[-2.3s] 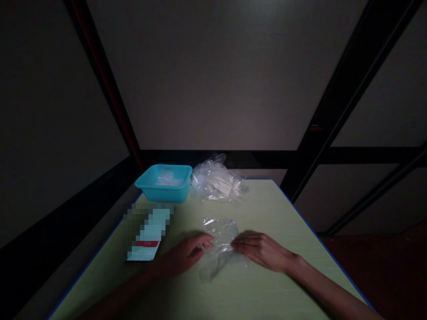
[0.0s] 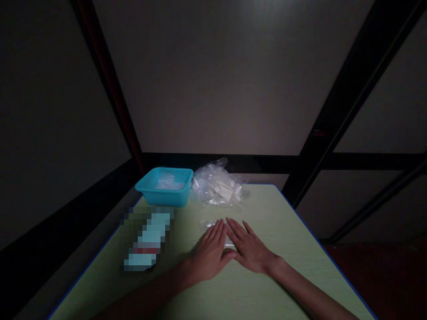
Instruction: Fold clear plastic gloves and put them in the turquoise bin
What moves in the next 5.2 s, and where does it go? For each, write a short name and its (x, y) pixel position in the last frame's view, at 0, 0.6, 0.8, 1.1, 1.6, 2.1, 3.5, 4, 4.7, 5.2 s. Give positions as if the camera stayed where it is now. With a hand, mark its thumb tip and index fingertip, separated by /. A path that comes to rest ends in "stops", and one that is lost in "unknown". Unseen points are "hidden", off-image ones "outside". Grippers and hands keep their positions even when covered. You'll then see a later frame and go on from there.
clear plastic glove: (220, 236) (217, 233) (220, 233) (218, 241) (218, 239) (218, 239) (217, 237) (218, 241) (215, 238) (212, 240)
left hand: (235, 254)/(229, 228) (209, 249)/(208, 223) (204, 269)/(217, 252) (190, 266)/(200, 264) (226, 291)/(235, 254) (226, 290)/(233, 252) (225, 264)/(226, 255) (215, 255)/(224, 260) (212, 238)/(206, 244) (200, 236)/(197, 231)
right hand: (225, 255)/(223, 227) (227, 243)/(224, 222) (232, 226)/(226, 215) (239, 243)/(230, 235) (246, 254)/(238, 251) (232, 256)/(236, 258) (225, 261)/(228, 262) (234, 259)/(227, 255) (221, 230)/(225, 236) (223, 231)/(220, 227)

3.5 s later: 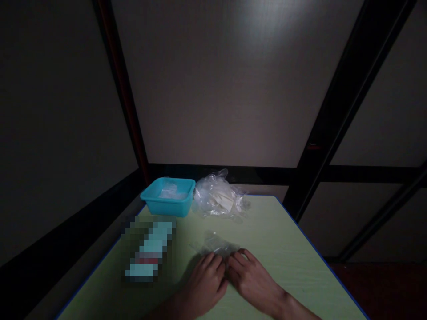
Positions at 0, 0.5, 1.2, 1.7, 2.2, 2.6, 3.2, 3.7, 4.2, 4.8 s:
clear plastic glove: (217, 248) (218, 252) (215, 249) (212, 252) (213, 249) (213, 249) (213, 248) (217, 232) (219, 232) (212, 204)
left hand: (225, 278)/(226, 268) (215, 267)/(224, 273) (212, 249)/(206, 255) (200, 247)/(198, 242) (208, 281)/(218, 250) (209, 287)/(217, 251) (209, 262)/(217, 246) (213, 233)/(208, 237) (217, 236)/(211, 238) (192, 221)/(194, 203)
right hand: (224, 273)/(228, 275) (234, 272)/(227, 267) (221, 241)/(225, 248) (223, 242)/(221, 239) (215, 277)/(210, 245) (217, 273)/(211, 246) (221, 248)/(214, 249) (226, 225)/(226, 213) (219, 240)/(215, 225) (213, 207)/(209, 200)

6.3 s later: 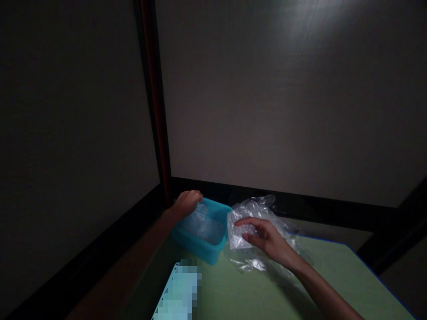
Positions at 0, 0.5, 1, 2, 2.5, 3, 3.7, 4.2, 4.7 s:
clear plastic glove: (241, 231) (236, 211) (213, 200) (205, 220) (205, 226) (203, 228) (201, 230) (204, 229) (206, 227)
left hand: (203, 204)/(204, 198) (197, 221)/(199, 214) (196, 225)/(198, 219) (199, 228)/(200, 222) (198, 229)/(199, 224) (197, 230)/(200, 225) (198, 232)/(200, 228) unknown
right hand: (241, 234)/(234, 227) (238, 217)/(232, 213) (219, 206)/(211, 183) (204, 221)/(204, 212) (203, 226)/(202, 220) (203, 231)/(202, 227) (200, 235)/(201, 231) unknown

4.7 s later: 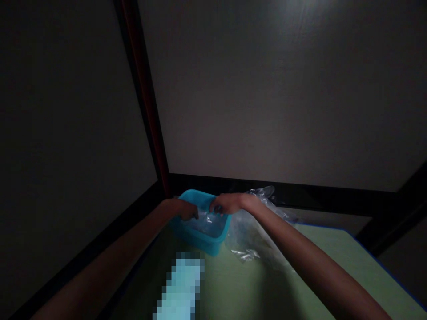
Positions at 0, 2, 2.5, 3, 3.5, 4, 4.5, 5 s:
right hand: (219, 215)/(211, 216) outside outside outside outside outside outside (334, 316)/(327, 309)

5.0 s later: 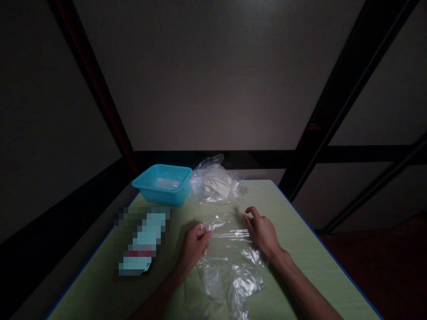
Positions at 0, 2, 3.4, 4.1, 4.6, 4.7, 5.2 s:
clear plastic glove: (230, 262) (231, 271) (238, 271) (235, 266) (236, 263) (236, 265) (231, 261)
left hand: (213, 232)/(207, 235) (216, 249)/(218, 229) (215, 252)/(212, 232) (215, 248)/(211, 228) (216, 243)/(209, 221) (216, 243)/(209, 222) (220, 269)/(220, 243)

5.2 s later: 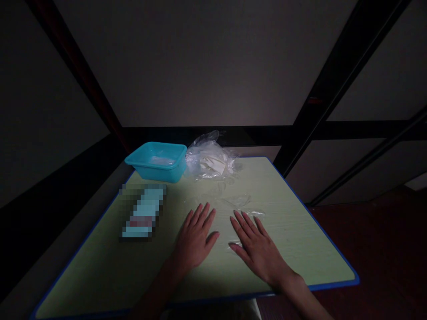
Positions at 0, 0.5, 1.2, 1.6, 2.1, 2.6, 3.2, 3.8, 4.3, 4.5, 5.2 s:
clear plastic glove: (225, 227) (229, 227) (226, 223) (224, 221) (221, 225) (221, 225) (219, 228) (217, 228) stops
left hand: (216, 233)/(216, 212) (207, 231)/(214, 219) (207, 231)/(214, 227) (207, 232)/(216, 225) (210, 239)/(217, 225) (210, 226)/(216, 212) (204, 220)/(212, 212) (195, 217)/(204, 213) (187, 206)/(192, 197) (196, 201)/(196, 198) (189, 205)/(193, 197)
right hand: (230, 245)/(228, 219) (260, 268)/(259, 274) (238, 221)/(233, 223) (236, 238)/(232, 242) (234, 200)/(231, 199) (215, 185)/(216, 182) (217, 205)/(216, 205) (221, 204)/(209, 199) (220, 206)/(219, 197) (218, 209)/(216, 200) (247, 218)/(238, 214)

